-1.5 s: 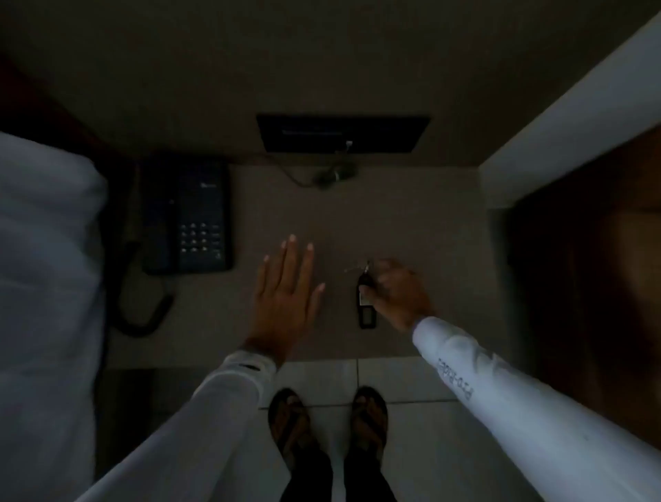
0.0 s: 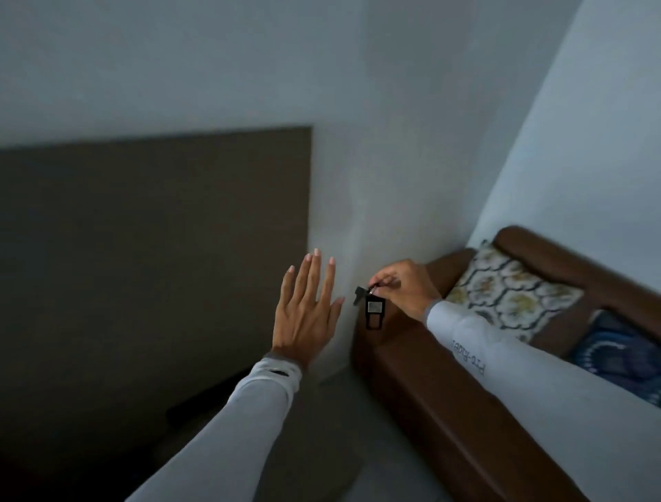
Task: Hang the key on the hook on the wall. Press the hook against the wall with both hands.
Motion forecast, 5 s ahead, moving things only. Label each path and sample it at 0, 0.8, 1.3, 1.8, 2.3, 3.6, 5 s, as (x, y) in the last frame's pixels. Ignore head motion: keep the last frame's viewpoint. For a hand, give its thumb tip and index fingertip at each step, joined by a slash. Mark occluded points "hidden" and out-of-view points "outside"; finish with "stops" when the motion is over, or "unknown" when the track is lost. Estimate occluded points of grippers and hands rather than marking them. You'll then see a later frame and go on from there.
key with black tag: (373, 307) hidden hidden hidden hidden outside outside
left hand: (338, 296)/(327, 261) outside unknown

